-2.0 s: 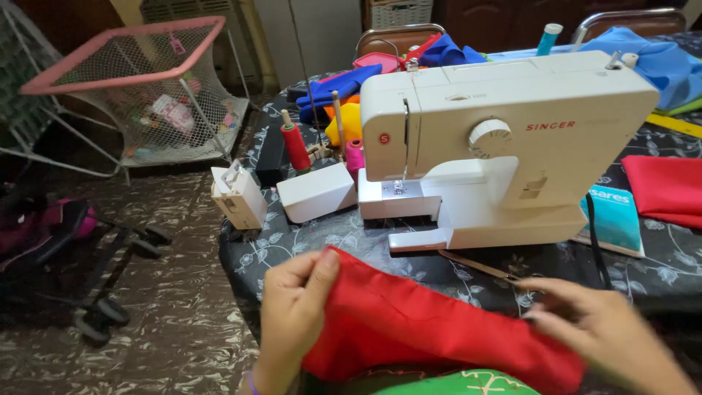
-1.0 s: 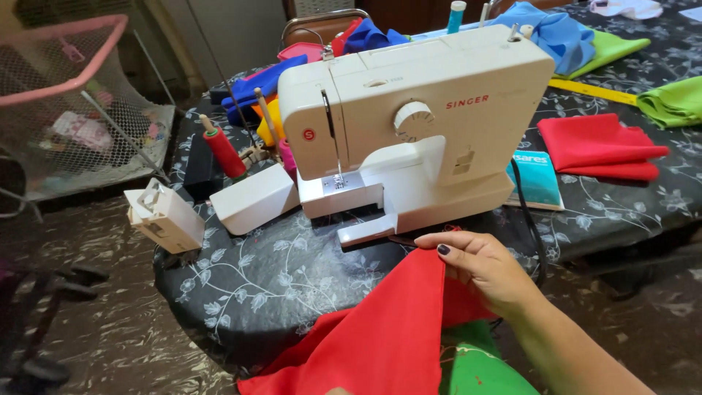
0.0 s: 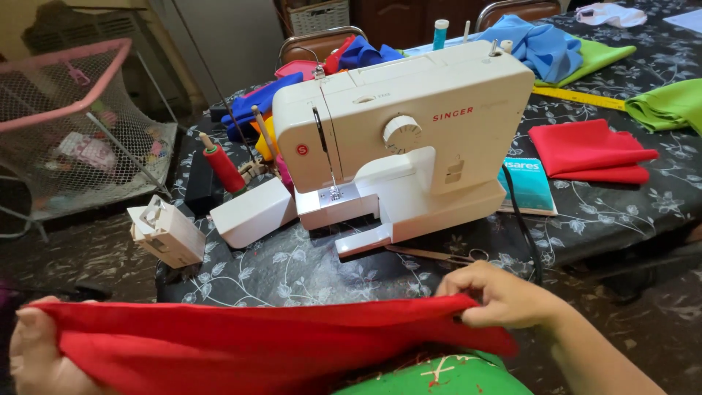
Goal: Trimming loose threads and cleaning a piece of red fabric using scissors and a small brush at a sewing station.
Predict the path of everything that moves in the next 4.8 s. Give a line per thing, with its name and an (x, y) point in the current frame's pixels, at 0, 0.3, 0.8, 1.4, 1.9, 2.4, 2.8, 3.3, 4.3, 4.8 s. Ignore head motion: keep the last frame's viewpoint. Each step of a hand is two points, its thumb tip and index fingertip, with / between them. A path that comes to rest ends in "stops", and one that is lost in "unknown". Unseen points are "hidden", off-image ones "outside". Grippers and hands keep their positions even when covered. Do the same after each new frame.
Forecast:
red fabric piece: (258, 342) (265, 320) (394, 321) (388, 319) (388, 308) (360, 288) (369, 336) (347, 292) (322, 279) (355, 289)
large metal scissors: (441, 257) (441, 257) (441, 257) (441, 257) (441, 257) (441, 257) (441, 257) (441, 257) (460, 282) (519, 250)
left hand: (28, 309)/(54, 302) (31, 302)/(41, 307) (195, 282)/(180, 268) (386, 302)/(386, 307) (363, 382)/(364, 376) unknown
right hand: (469, 316)/(453, 316) (477, 268)/(480, 260) (444, 261)/(434, 258) (405, 301)/(397, 294) (400, 250)/(378, 251) (363, 183)/(339, 188) (387, 293)/(366, 299) (423, 288)/(404, 267) (492, 294)/(462, 264) (479, 301)/(494, 273)

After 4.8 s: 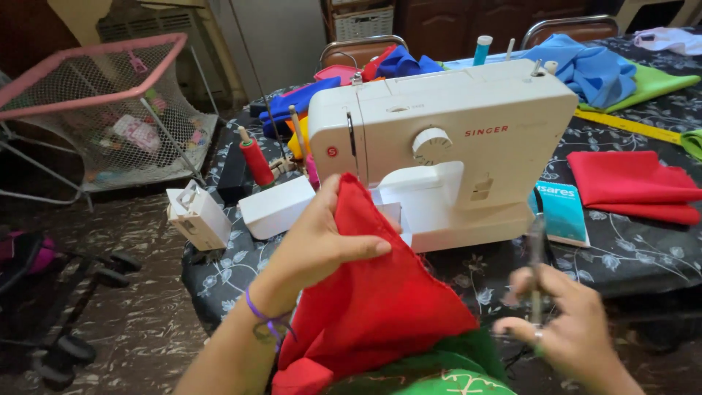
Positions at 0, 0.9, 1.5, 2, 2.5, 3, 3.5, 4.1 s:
red fabric piece: (367, 296) (384, 306) (389, 306) (396, 323) (361, 318) (374, 324) (374, 295) (392, 312)
large metal scissors: (536, 280) (428, 276) (437, 273) (446, 265) (454, 254) (466, 242) (462, 226) (448, 286)
left hand: (387, 241)/(366, 199) (387, 285)/(377, 244) (389, 277)/(378, 250) (397, 302)/(403, 297) (415, 348)/(411, 361) (386, 372)/(396, 357) (395, 339)/(374, 333) (364, 295)/(372, 278)
right hand: (494, 328)/(513, 301) (451, 296)/(466, 275) (465, 288)/(471, 268) (441, 318)/(445, 320) (424, 310)/(442, 296) (418, 293)/(437, 281) (412, 275)/(434, 264) (475, 323)/(480, 287)

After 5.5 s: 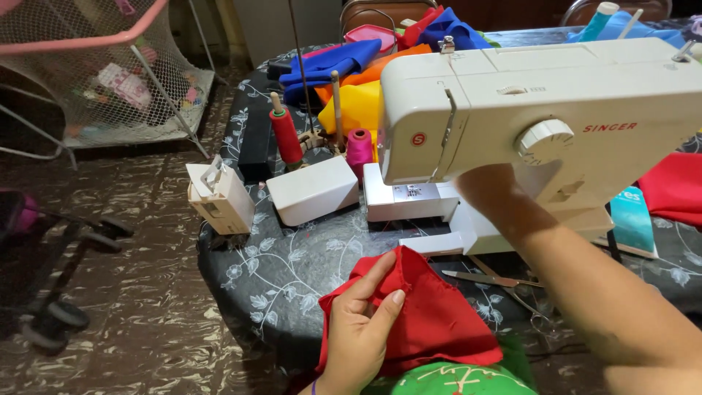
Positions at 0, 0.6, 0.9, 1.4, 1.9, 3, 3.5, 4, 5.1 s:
red fabric piece: (417, 318) (412, 310) (424, 308) (429, 307) (425, 308) (410, 313) (409, 313) (409, 313) (404, 316)
small gold thread snips: hidden (468, 320) (471, 324) (475, 330) stops
left hand: (403, 293)/(393, 254) (440, 308)/(422, 258) (452, 306)/(436, 258) (457, 305)/(445, 264) (461, 308)/(447, 266) (461, 314)/(452, 273) (460, 313)/(453, 274) (463, 314)/(458, 276) (461, 318)/(448, 277)
right hand: (466, 186)/(460, 192) (484, 326)/(456, 326) (483, 316)/(470, 347) (480, 313)/(473, 351) (484, 313)/(473, 350) stops

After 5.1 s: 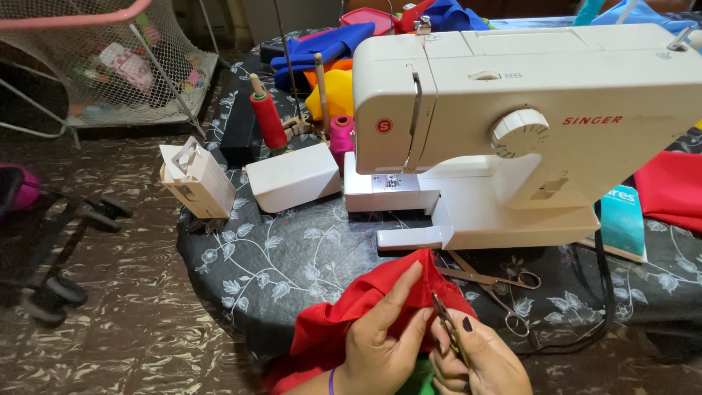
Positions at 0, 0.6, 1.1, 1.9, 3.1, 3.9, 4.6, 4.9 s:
red fabric piece: (367, 307) (367, 310) (367, 311) (385, 299) (378, 303) (373, 306) stops
left hand: (427, 312)/(415, 269) (430, 314)/(426, 274) (429, 316)/(429, 275) (427, 298)/(417, 261) (434, 303)/(420, 257) (433, 307)/(415, 260) (435, 311)/(419, 265) (437, 313)/(423, 269)

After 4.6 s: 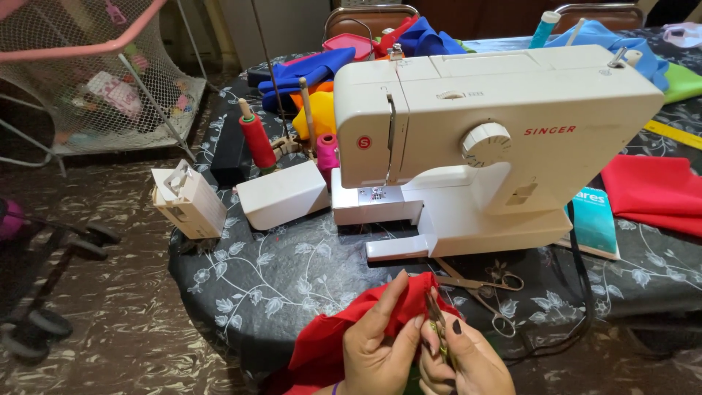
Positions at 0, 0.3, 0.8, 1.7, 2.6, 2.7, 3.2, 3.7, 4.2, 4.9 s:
left hand: (421, 318)/(403, 274) (423, 320)/(407, 278) (416, 322)/(393, 277) (424, 326)/(402, 281) (421, 327)/(391, 279) (423, 328)/(392, 280) (422, 328)/(398, 282) (420, 329)/(394, 282) (416, 335)/(395, 284) (413, 334)/(386, 282)

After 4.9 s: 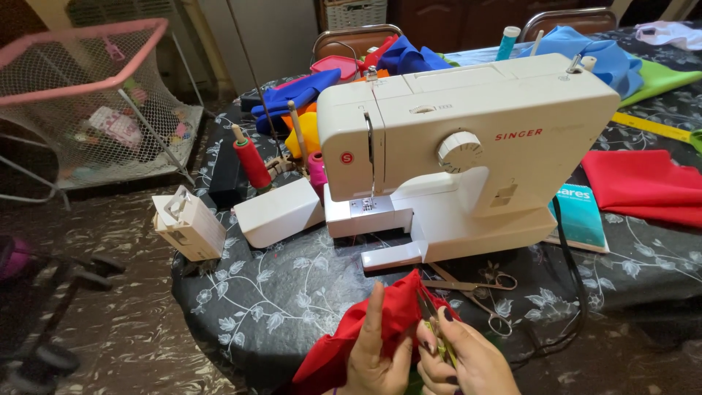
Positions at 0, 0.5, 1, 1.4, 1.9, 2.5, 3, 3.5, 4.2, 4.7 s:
red fabric piece: (360, 325) (361, 323) (363, 324) (363, 326) (369, 328) (365, 325) (369, 328) (382, 316) (382, 326) (392, 323)
small gold thread snips: (435, 327) (438, 330) (437, 327) (440, 324) (455, 313) (441, 321) (465, 306) (473, 301) (479, 292) (487, 272)
left hand: (407, 337)/(377, 288) (408, 336)/(375, 285) (409, 337)/(379, 287) (410, 340)/(384, 289) (412, 340)/(393, 295) (404, 338)/(386, 292) (408, 338)/(391, 297) (412, 324)/(381, 269) (426, 336)/(392, 281) (427, 336)/(391, 278)
right hand: (438, 306)/(431, 347) (441, 310)/(434, 351) (442, 307)/(434, 350) (443, 305)/(437, 347) (454, 295)/(446, 335) (444, 299)/(437, 342) (469, 288)/(459, 327) (430, 315)/(463, 312) (428, 296)/(471, 301) (446, 286)/(473, 285)

